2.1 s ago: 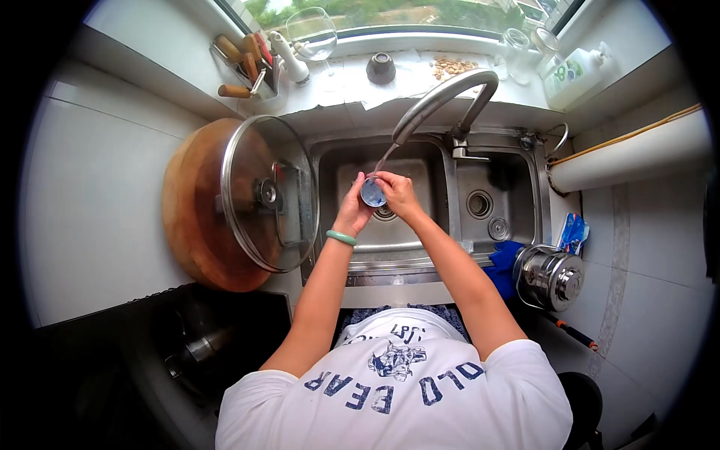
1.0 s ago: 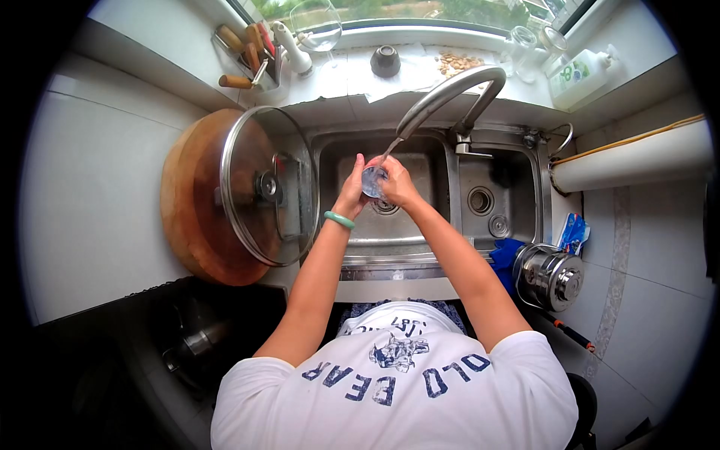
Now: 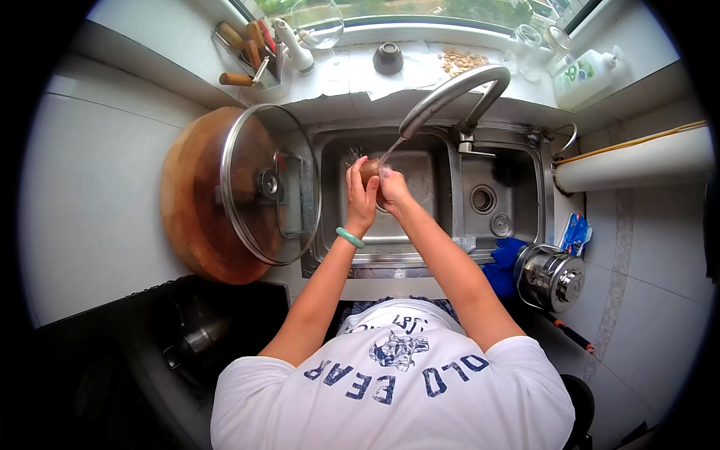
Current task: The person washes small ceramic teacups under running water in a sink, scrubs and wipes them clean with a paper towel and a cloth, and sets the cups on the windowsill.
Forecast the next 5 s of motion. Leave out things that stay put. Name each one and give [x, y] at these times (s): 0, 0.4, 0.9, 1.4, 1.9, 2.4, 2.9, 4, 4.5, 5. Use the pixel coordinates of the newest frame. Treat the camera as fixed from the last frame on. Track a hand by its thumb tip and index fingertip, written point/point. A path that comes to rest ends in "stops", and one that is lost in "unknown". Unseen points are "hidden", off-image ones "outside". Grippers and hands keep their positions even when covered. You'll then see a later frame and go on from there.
brown teacup with blue-white interior: [371, 171] [378, 177] [370, 174] [379, 181] [416, 172] [420, 68] stops
brown teacup with blue-white interior: hidden hidden hidden hidden [361, 176] [361, 176] [367, 175] [372, 193] [373, 200] [373, 189]
left hand: [377, 175]/[364, 158] [389, 189]/[376, 166] [379, 183]/[365, 163] [392, 191]/[379, 168] [384, 202]/[374, 179] [371, 195]/[360, 172] [363, 181]/[361, 166] [380, 209]/[370, 182] [371, 191]/[370, 187] [363, 194]/[367, 180]
right hand: [374, 171]/[367, 166] [381, 182]/[373, 186] [381, 169]/[384, 177] [387, 170]/[376, 176] [402, 178]/[412, 166] [407, 75]/[421, 53] [412, 82]/[432, 57] [375, 192]/[374, 189] [378, 194]/[375, 198] [374, 192]/[370, 189]

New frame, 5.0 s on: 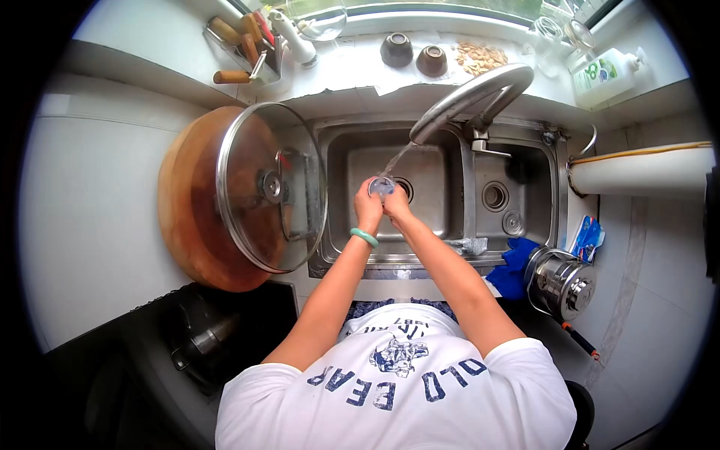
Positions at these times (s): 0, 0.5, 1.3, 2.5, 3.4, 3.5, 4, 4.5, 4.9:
brown teacup with blue-white interior: [381, 188] [380, 185] [385, 181] [386, 183] [385, 180] [382, 179] [378, 203] [375, 209] [391, 214]
left hand: [371, 192]/[376, 178] [373, 186]/[378, 173] [392, 189]/[389, 171] [375, 184]/[377, 172] [368, 174]/[383, 173] [367, 170]/[385, 174] [371, 184]/[376, 192] [390, 215]/[371, 204] [397, 229]/[390, 205]
right hand: [382, 190]/[378, 186] [382, 189]/[382, 176] [383, 185]/[379, 187] [388, 177]/[383, 180] [373, 195]/[378, 186] [377, 197]/[378, 189] [463, 165]/[465, 170] [508, 138]/[501, 151] [443, 203]/[445, 197]

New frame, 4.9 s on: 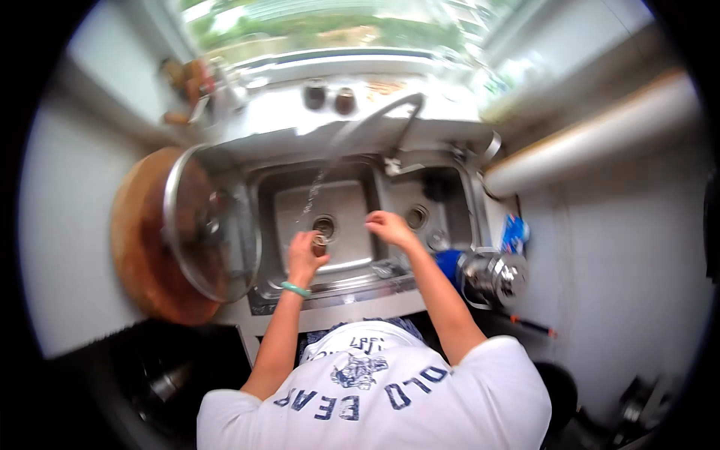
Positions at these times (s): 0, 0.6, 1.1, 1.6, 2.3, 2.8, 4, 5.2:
brown teacup with blue-white interior: [318, 243] [316, 253] [296, 223] [308, 258] [329, 257] [327, 259] [335, 258] [356, 271]
white paper towel: hidden hidden hidden hidden [525, 229] [543, 238] [354, 284] [370, 282]
left hand: [326, 257]/[317, 235] [333, 260]/[318, 233] [317, 226]/[300, 216] [298, 243]/[304, 246] [323, 240]/[325, 243] [319, 244]/[323, 245] [361, 269]/[332, 238] [370, 290]/[357, 261]
right hand: [365, 228]/[366, 222] [373, 248]/[372, 241] [380, 253]/[380, 244] [457, 222]/[455, 212] [524, 231]/[528, 233] [564, 228]/[567, 229] [345, 267]/[336, 252] [362, 243]/[347, 240]

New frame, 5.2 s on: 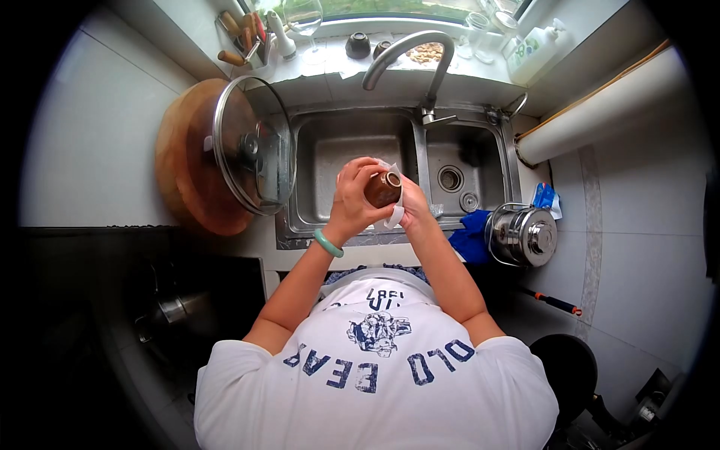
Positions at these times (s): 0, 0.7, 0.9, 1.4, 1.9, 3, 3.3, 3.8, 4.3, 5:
brown teacup with blue-white interior: [382, 189] [363, 182] [368, 186] [367, 179] [363, 180] [366, 178] [368, 182] [372, 189] [390, 192] [403, 195]
white paper towel: [396, 207] [406, 186] [395, 163] [370, 174] [377, 190] [366, 163] [370, 164] [376, 167] [382, 170] [387, 180]
left hand: [394, 205]/[383, 171] [352, 163]/[367, 170] [354, 164]/[377, 175] [357, 166]/[367, 174] [377, 182]/[363, 168] [370, 188]/[354, 158] [339, 151]/[375, 145] [357, 168]/[380, 165] [374, 170]/[384, 157] [383, 184]/[380, 179]
right hand: [392, 168]/[378, 163] [423, 160]/[415, 157] [397, 178]/[412, 157] [371, 205]/[359, 184] [369, 205]/[358, 187] [379, 177]/[375, 166] [377, 176]/[371, 162] [385, 177]/[373, 164] [385, 182]/[393, 176] [387, 190]/[408, 176]

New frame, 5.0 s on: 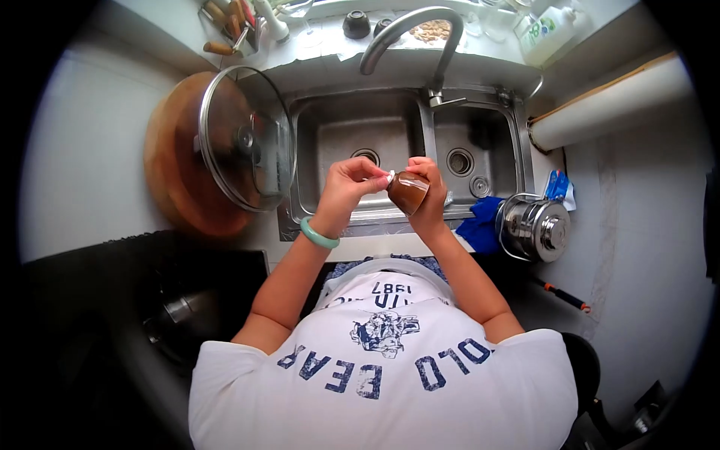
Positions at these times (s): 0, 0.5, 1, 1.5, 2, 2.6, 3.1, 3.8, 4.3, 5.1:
brown teacup with blue-white interior: [408, 191] [407, 189] [402, 200] [397, 202] [386, 208] [383, 191] [388, 193] [379, 188] [364, 177] [357, 188]
white paper towel: [390, 175] [374, 164] [393, 195] [393, 184] [385, 182] [382, 172] [379, 164] [367, 166] [385, 150] [381, 156]
left hand: [386, 180]/[383, 174] [378, 168]/[379, 157] [384, 209]/[395, 209] [384, 200]/[394, 196] [380, 187]/[383, 171] [400, 220]/[391, 169] [402, 211]/[390, 167] [399, 207]/[366, 179] [380, 200]/[350, 168] [375, 189]/[339, 150]
right hand: [391, 185]/[414, 170] [401, 182]/[404, 178] [388, 192]/[383, 191] [386, 190]/[379, 183] [385, 197]/[375, 185] [399, 174]/[381, 173] [395, 169]/[381, 165] [377, 161]/[363, 165] [403, 154]/[386, 145] [354, 194]/[354, 190]

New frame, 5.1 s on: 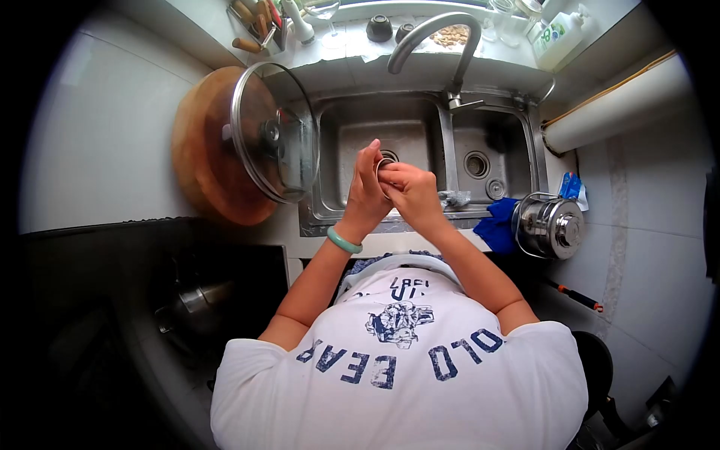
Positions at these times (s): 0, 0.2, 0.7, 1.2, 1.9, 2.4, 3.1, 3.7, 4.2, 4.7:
brown teacup with blue-white interior: [385, 179] [393, 184] [383, 163] [389, 172] [383, 173] [388, 170] [394, 169] [379, 158] [372, 165] [260, 277]
white paper towel: [408, 148] [407, 149] [404, 153] [397, 143] [385, 167] [401, 150] [399, 149] [402, 162] [386, 177] [383, 200]
left hand: [400, 181]/[370, 140] [410, 200]/[392, 140] [351, 150]/[381, 151] [348, 165]/[388, 163] [348, 147]/[390, 155] [363, 143]/[397, 150] [375, 158]/[390, 161] [354, 161]/[371, 157] [353, 170]/[366, 165] [272, 277]/[268, 278]
right hand: [382, 184]/[382, 180] [400, 194]/[394, 191] [403, 162]/[407, 141] [399, 145]/[398, 141] [394, 172]/[392, 159] [403, 153]/[401, 147] [401, 148]/[397, 146] [404, 167]/[403, 162] [386, 185]/[390, 174] [386, 207]/[386, 198]

